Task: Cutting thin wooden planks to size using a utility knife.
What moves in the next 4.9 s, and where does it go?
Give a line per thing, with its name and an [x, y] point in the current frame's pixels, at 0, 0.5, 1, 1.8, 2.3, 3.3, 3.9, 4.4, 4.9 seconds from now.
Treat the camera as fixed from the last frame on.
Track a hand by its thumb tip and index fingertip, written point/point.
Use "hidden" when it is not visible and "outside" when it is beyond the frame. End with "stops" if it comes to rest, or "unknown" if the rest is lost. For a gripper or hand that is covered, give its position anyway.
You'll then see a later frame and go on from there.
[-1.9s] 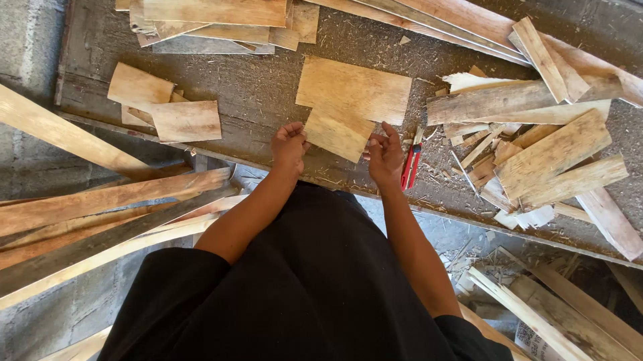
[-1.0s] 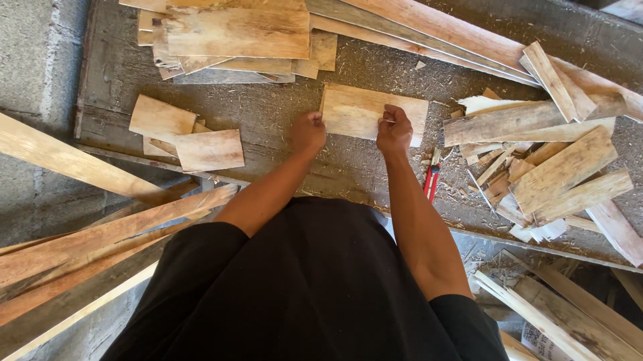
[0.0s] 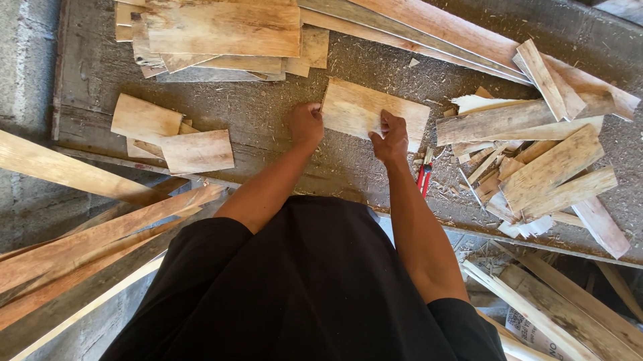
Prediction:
right hand: [369, 133]/[384, 112] [365, 137]/[383, 111] [381, 133]/[386, 114] [366, 138]/[384, 111] [366, 140]/[383, 112] [364, 140]/[383, 111] [365, 142]/[383, 111] [380, 143]/[382, 111] [374, 142]/[382, 111]

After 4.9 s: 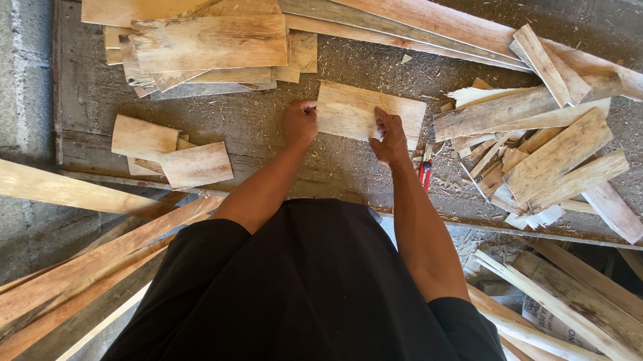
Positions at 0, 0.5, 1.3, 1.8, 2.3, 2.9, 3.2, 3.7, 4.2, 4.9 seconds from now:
small wooden veneer piece: [348, 112] [348, 112] [348, 113] [347, 111] [349, 110] [347, 114] [347, 113] [345, 113] [425, 87] [423, 90]
longer rectangular wooden veneer sheet: [372, 114] [372, 114] [372, 114] [370, 115] [372, 114] [370, 116] [370, 117] [370, 117] [370, 117] [365, 94]
left hand: [313, 110]/[316, 104] [311, 110]/[316, 105] [311, 111]/[316, 105] [313, 106]/[316, 102] [313, 106]/[319, 99] [311, 116]/[314, 110] [312, 119]/[316, 109] [308, 114]/[309, 101] [309, 125]/[308, 114] [332, 99]/[327, 95]
right hand: [370, 140]/[376, 108] [369, 141]/[376, 108] [370, 140]/[376, 108] [370, 140]/[376, 108] [365, 141]/[379, 106] [364, 142]/[375, 107] [365, 143]/[375, 110] [369, 135]/[373, 113] [429, 122]/[425, 127] [426, 125]/[417, 124]

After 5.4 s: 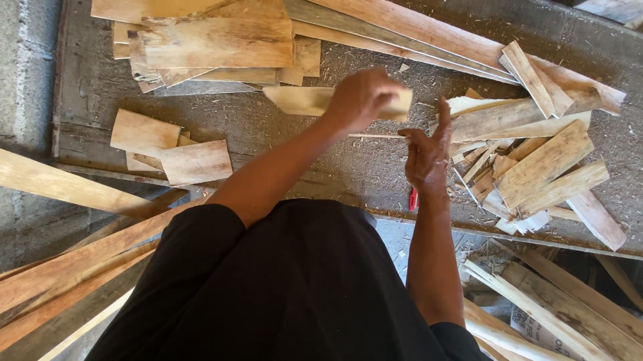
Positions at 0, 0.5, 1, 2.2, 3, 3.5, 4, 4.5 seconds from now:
small wooden veneer piece: [378, 135] [375, 127] [375, 124] [347, 118] [341, 108] stops
longer rectangular wooden veneer sheet: [337, 102] [360, 110] [360, 110] [360, 110] [362, 110] [364, 111] stops
left hand: [395, 95]/[404, 91] [299, 76]/[304, 73] [303, 124]/[300, 107] [316, 119]/[316, 112] [309, 108]/[310, 103] [310, 104]/[313, 101] stops
right hand: [416, 130]/[401, 131] [407, 137]/[405, 138] [410, 129]/[406, 135] [377, 128]/[384, 115] [365, 122]/[370, 114] [366, 123]/[370, 117] [368, 124]/[371, 117] [364, 129]/[370, 117]

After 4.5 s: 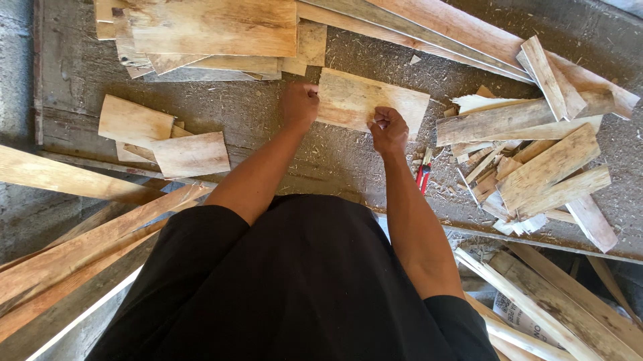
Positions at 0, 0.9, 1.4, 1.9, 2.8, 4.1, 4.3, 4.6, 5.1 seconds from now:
red utility knife: [424, 175] [424, 175] [424, 175] [424, 175] [424, 175] [439, 169] [437, 170] [418, 145] [394, 105]
left hand: [313, 93]/[320, 90] [313, 93]/[315, 84] [312, 93]/[313, 86] [313, 97]/[306, 80] [316, 98]/[321, 83] [351, 110]/[359, 87] [353, 104]/[358, 86] [345, 109]/[363, 85] [349, 107]/[367, 86]
right hand: [369, 122]/[377, 110] [369, 124]/[377, 110] [378, 120]/[378, 111] [371, 122]/[379, 110] [371, 121]/[378, 110] [416, 175]/[438, 168] [417, 176]/[434, 171] [396, 152]/[411, 145] [380, 126]/[391, 99]

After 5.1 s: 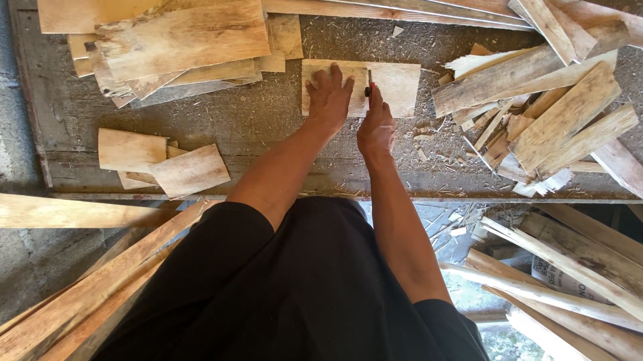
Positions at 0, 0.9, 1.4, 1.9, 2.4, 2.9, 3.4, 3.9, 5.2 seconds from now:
left hand: [335, 100]/[350, 74] [337, 106]/[350, 73] [315, 104]/[350, 88] [333, 138]/[345, 94] [335, 123]/[355, 85] [336, 121]/[355, 83] [336, 121]/[356, 82] [350, 114]/[352, 91] [344, 115]/[355, 93]
right hand: [371, 113]/[377, 84] [372, 116]/[372, 95] stops

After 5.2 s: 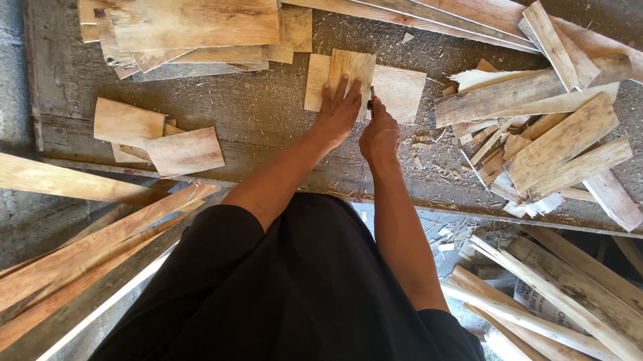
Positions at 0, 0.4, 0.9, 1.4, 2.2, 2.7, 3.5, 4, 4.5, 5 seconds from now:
red utility knife: [372, 104] [370, 105] [367, 128] [374, 126] [371, 89] [366, 124] [376, 101] [370, 86] [366, 124] [366, 139]
right hand: [376, 118]/[376, 100] [375, 117]/[375, 102] [372, 148]/[371, 127] [377, 137]/[377, 116] [376, 107]/[374, 87] [370, 139]/[368, 118] [378, 115]/[382, 90] [375, 101]/[376, 81] [372, 136]/[367, 118] [374, 148]/[370, 132]

